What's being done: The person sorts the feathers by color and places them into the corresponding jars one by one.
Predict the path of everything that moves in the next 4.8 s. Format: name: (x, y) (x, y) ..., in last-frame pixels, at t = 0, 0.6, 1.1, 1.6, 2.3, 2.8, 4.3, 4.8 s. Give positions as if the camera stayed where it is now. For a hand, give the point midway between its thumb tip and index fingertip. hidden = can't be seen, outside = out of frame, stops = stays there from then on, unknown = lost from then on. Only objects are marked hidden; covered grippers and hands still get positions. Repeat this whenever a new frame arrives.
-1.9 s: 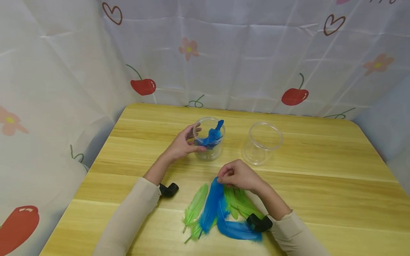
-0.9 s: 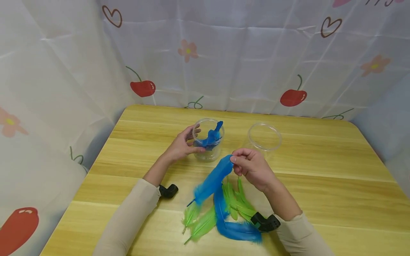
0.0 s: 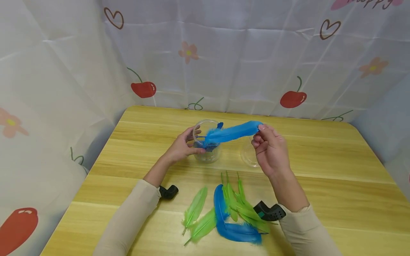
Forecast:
blue feather: (231, 133) (230, 128) (220, 129) (213, 135) stops
right hand: (261, 126) (257, 123) (240, 128) (234, 133) (231, 148) (228, 167) (227, 194) (224, 196)

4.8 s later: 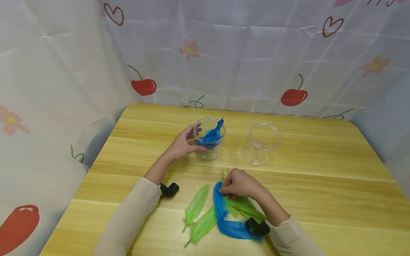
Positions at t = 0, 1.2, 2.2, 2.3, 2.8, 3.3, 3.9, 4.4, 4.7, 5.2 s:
blue feather: (219, 201) (221, 188) (226, 174) (227, 172) (234, 161) (241, 144) (246, 125) (239, 116) (233, 118) (220, 125)
right hand: (225, 195) (226, 181) (235, 171) (236, 169) (244, 156) (252, 142) (258, 125) (251, 116) (243, 118) (227, 124)

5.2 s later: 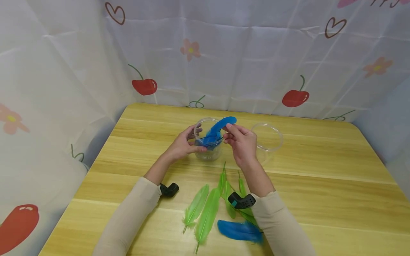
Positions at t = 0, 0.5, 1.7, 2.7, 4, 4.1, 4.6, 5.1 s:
right hand: (228, 125) (230, 131) (235, 151) (227, 182) (220, 209) (220, 211) (221, 218) (221, 223)

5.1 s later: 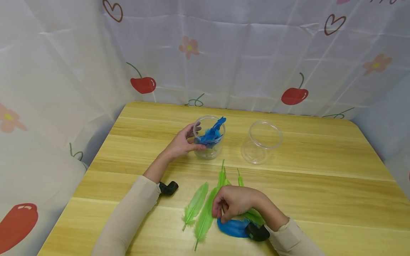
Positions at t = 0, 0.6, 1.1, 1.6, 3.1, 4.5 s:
blue feather: (237, 228) (238, 228) (237, 222) (234, 216) (234, 175) (242, 121)
right hand: (220, 221) (222, 221) (222, 210) (222, 200) (241, 155) (261, 110)

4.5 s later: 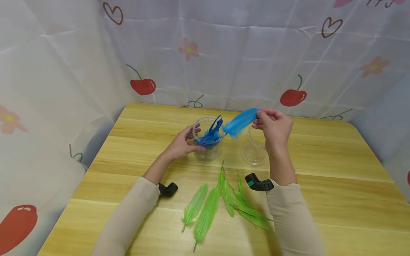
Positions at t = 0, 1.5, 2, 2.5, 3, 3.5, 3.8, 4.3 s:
blue feather: (240, 122) (215, 127) (217, 127) (208, 127) stops
right hand: (260, 111) (237, 119) (237, 119) (226, 128) (249, 133) (258, 142) (263, 145) (280, 147)

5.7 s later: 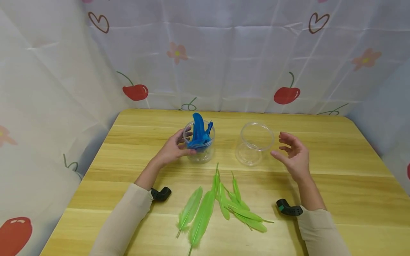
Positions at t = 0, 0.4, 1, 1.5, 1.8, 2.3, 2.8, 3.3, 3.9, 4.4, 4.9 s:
green feather: (190, 208) (190, 208) (190, 208) (190, 208) (190, 208) (190, 208) (190, 208) (190, 208) (189, 209) (185, 218) (188, 212)
right hand: (278, 144) (271, 143) (261, 142) stops

